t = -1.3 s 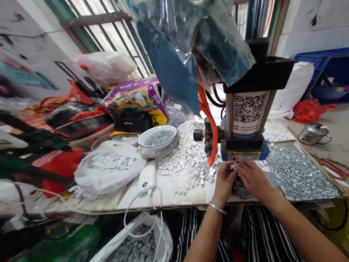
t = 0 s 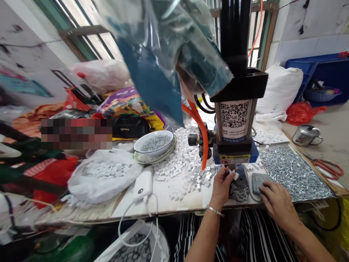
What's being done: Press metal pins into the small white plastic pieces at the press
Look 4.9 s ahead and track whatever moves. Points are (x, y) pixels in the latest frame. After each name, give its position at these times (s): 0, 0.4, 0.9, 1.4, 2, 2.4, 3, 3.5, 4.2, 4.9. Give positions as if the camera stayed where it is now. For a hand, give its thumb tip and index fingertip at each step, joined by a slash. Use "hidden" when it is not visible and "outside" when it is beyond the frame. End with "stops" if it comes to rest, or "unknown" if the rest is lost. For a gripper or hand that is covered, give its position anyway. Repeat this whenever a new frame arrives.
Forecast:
small metal pin: hidden hidden hidden hidden hidden (251, 193) (246, 193) (242, 196) (245, 199) hidden
left hand: (236, 172)/(234, 173) (235, 172)/(233, 171) (229, 184)/(229, 184) (237, 196)/(242, 199) (239, 195)/(244, 198) (239, 197)/(242, 195) (243, 202)/(245, 194) (241, 198)/(241, 191) (216, 180)/(217, 176) (236, 199)/(238, 195)
right hand: (262, 194)/(258, 188) (285, 183)/(282, 178) (286, 182)/(286, 184) (290, 181)/(289, 181) (262, 192)/(260, 195) (253, 192)/(251, 195) (248, 193)/(246, 199) (246, 201)/(243, 204) (247, 199)/(246, 203) (245, 200)/(235, 197)

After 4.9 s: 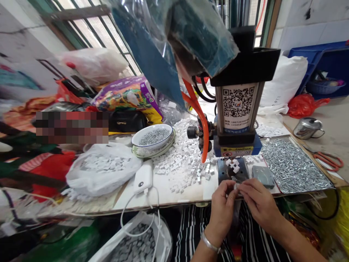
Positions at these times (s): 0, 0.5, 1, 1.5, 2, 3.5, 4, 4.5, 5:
small white plastic piece: (237, 187) (237, 188) (237, 189) (237, 183) (231, 163) hidden hidden hidden hidden
left hand: (236, 191)/(238, 187) (236, 191)/(239, 189) (237, 192)/(240, 189) (238, 187)/(239, 186) (233, 168)/(231, 161) (235, 166)/(232, 163) (228, 172)/(227, 168) (228, 166)/(231, 165) (224, 172)/(229, 166)
right hand: (245, 192)/(235, 189) (243, 186)/(238, 190) (242, 187)/(238, 190) (243, 189)/(234, 185) (237, 164)/(233, 163) (266, 191)/(260, 183) (280, 182)/(273, 178) (280, 174)/(277, 172) (283, 172)/(282, 174)

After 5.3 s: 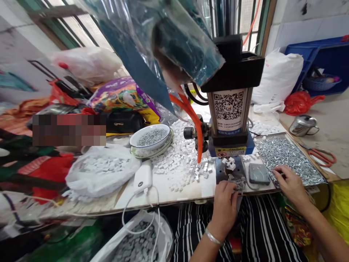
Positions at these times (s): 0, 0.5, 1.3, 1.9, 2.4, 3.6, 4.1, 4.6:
small white plastic piece: hidden hidden hidden (216, 174) (235, 186) (226, 161) hidden hidden
left hand: (234, 193)/(239, 190) (237, 189)/(240, 192) (235, 189)/(235, 197) (216, 175)/(217, 174) (238, 190)/(236, 185) (229, 165)/(228, 159) stops
right hand: (274, 172)/(273, 173) (245, 186)/(242, 190) (241, 194)/(238, 196) (243, 189)/(240, 193) (240, 183)/(238, 186) (233, 162)/(230, 160) (232, 166)/(225, 165) (235, 168)/(227, 163)

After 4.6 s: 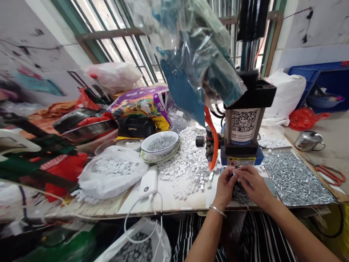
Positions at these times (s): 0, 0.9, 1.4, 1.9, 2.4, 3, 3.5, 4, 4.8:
white plastic cross-shaped assembly: (236, 173) (236, 174) (237, 183) (236, 180) (237, 174) stops
small metal pin: hidden hidden hidden hidden hidden hidden (253, 194) (246, 192) (244, 196)
left hand: (238, 175)/(237, 170) (238, 175)/(236, 170) (234, 185)/(233, 183) (234, 182)/(234, 181) (230, 174)/(239, 173) (243, 201)/(248, 200) (241, 196)/(244, 199) (244, 191)/(244, 200) (233, 191)/(235, 194)
right hand: (242, 178)/(234, 172) (266, 195)/(262, 190) (289, 191)/(285, 186) (286, 187)/(285, 184) (286, 185)/(286, 187) (285, 184)/(283, 185) (255, 195)/(252, 199) (249, 192)/(246, 196) (248, 198)/(245, 199)

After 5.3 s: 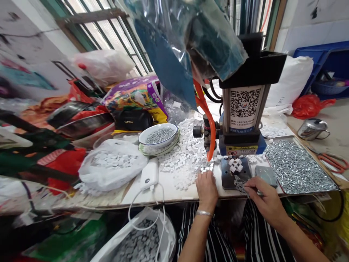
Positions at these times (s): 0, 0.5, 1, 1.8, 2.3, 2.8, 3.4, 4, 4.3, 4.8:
white plastic cross-shaped assembly: (236, 165) (236, 165) (236, 165) (234, 165) (232, 163) (236, 164) (236, 163) (231, 160) (202, 192) outside
small white plastic piece: hidden (240, 189) (240, 184) (233, 162) hidden hidden hidden hidden hidden hidden
left hand: (211, 178)/(214, 177) (240, 195)/(240, 186) (243, 188)/(237, 184) (237, 170)/(232, 161) (237, 168)/(233, 159) (238, 165)/(236, 162) (238, 165)/(236, 163) (225, 153)/(226, 159) (196, 186)/(199, 184) (166, 247)/(164, 243)
right hand: (248, 189)/(245, 191) (245, 186)/(241, 190) (247, 191)/(236, 184) (238, 163)/(235, 164) (238, 165)/(231, 164) (254, 172)/(246, 165) (265, 185)/(261, 180) (281, 174)/(277, 171) (284, 180)/(280, 175) (283, 180)/(280, 177)

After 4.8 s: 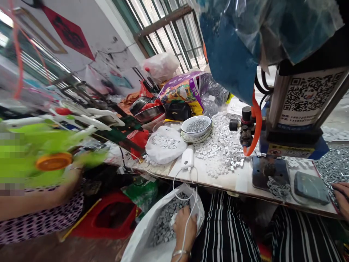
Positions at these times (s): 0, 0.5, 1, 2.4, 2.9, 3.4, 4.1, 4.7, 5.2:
small white plastic cross: hidden hidden (256, 163) (271, 162) stops
small metal pin: hidden hidden hidden hidden (292, 187) (284, 184) (283, 188) (275, 178) hidden
left hand: (197, 214)/(196, 210) (228, 170)/(231, 168) (262, 162)/(261, 162) (287, 199)/(289, 192) (277, 188)/(279, 186) (283, 191)/(281, 185) (240, 164)/(245, 163) (267, 177)/(262, 173) (273, 180)/(271, 178)
right hand: (334, 193)/(328, 188) (332, 190)/(327, 184) (328, 185)/(323, 180) (278, 191)/(278, 182) (295, 187)/(291, 189) (287, 183)/(284, 188) (287, 189)/(284, 192) (279, 179)/(276, 183) (277, 185)/(267, 177)

